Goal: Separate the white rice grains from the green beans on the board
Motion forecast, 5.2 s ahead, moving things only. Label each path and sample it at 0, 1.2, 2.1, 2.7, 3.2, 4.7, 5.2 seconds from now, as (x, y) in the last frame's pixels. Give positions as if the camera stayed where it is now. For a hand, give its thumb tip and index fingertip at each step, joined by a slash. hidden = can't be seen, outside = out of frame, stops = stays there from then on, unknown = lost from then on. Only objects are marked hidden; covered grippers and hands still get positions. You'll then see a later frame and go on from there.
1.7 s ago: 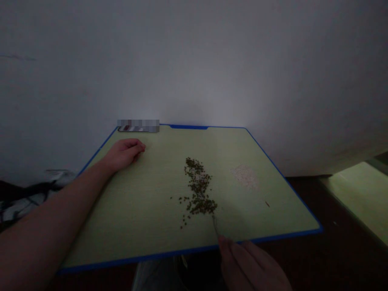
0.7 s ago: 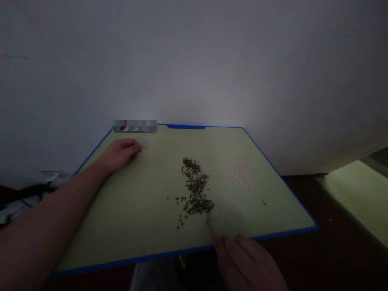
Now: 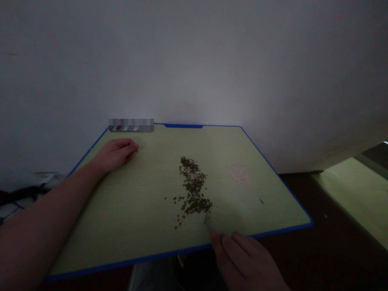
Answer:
clear plastic protractor: (209, 224) (214, 229) (221, 211) (216, 213) (212, 200) (217, 173) (228, 156)
right hand: (226, 250)/(212, 238) (231, 250)/(220, 241) (236, 234)/(223, 224) (232, 229)/(221, 221) (223, 215)/(215, 207) (225, 170)/(222, 178) (239, 154)/(232, 158)

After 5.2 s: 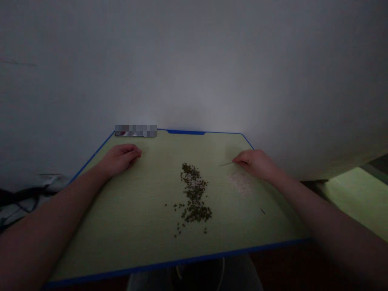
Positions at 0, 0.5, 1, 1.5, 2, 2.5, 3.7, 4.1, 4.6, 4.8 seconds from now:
clear plastic protractor: (229, 163) (241, 161) (241, 181) (220, 215) (222, 218) (222, 221) (222, 215) (220, 226) (222, 219) (221, 220)
right hand: (240, 162)/(233, 166) (252, 165)/(244, 166) (254, 187)/(245, 185) (240, 226)/(228, 221) (240, 227)/(228, 222) (242, 229)/(229, 223) (239, 225)/(228, 219) (239, 234)/(228, 230) (239, 231)/(229, 225) (238, 231)/(227, 224)

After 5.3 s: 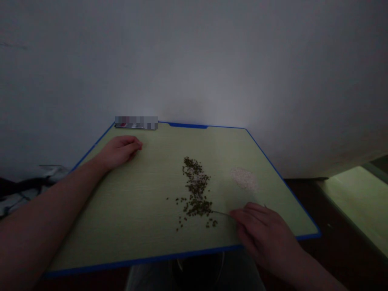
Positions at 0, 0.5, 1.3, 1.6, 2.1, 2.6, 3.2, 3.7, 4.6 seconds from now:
clear plastic protractor: (222, 213) (221, 215) (219, 216) (218, 215) (217, 216) (215, 219) (210, 224) (210, 241) (222, 217)
right hand: (240, 221)/(230, 215) (240, 221)/(229, 216) (239, 223)/(228, 219) (238, 223)/(227, 218) (237, 222)/(226, 219) (234, 226)/(223, 223) (224, 217)/(211, 217) (226, 234)/(215, 237) (240, 246)/(226, 231)

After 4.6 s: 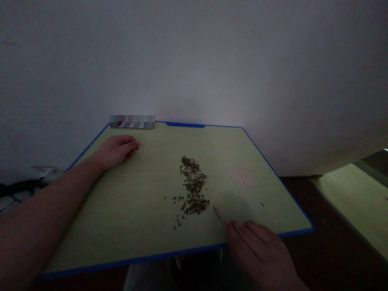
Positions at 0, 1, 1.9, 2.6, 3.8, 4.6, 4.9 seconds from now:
clear plastic protractor: (219, 215) (221, 201) (217, 193) (221, 203) (227, 216) (218, 216) (220, 222)
right hand: (236, 242)/(223, 228) (233, 221)/(224, 213) (228, 207)/(220, 203) (234, 211)/(226, 205) (252, 226)/(234, 219) (241, 225)/(226, 220) (242, 228)/(228, 226)

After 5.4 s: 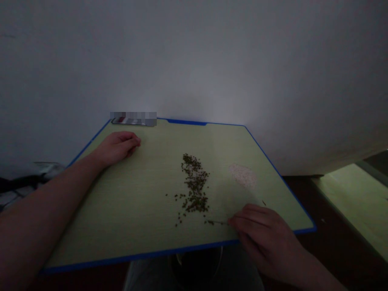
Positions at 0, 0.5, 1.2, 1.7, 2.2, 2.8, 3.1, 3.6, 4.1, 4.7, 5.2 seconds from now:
clear plastic protractor: (221, 222) (217, 216) (232, 213) (205, 228) (200, 228) (190, 227) (193, 233) (194, 234) (200, 227) (157, 182) (155, 217)
right hand: (241, 228)/(227, 226) (238, 223)/(225, 220) (245, 212)/(235, 213) (220, 224)/(210, 225) (216, 222)/(203, 223) (205, 220)/(190, 219) (208, 224)/(194, 225) (208, 225)/(193, 225) (215, 216)/(203, 217) (163, 175)/(154, 174) (160, 203)/(149, 206)

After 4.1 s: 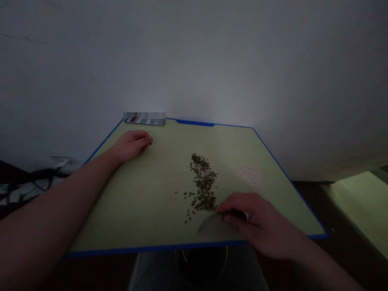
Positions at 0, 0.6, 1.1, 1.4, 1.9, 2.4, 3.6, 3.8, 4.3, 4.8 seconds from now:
clear plastic protractor: (211, 224) (168, 179) (167, 212) (168, 222) (187, 228) (205, 232) (206, 217) (209, 229) (231, 231) (226, 220)
right hand: (226, 214)/(213, 214) (174, 173)/(165, 172) (172, 199)/(161, 202) (175, 207)/(163, 211) (195, 213)/(181, 220) (217, 222)/(205, 228) (218, 207)/(205, 209) (221, 217)/(206, 218) (257, 248)/(238, 238) (254, 252)/(230, 237)

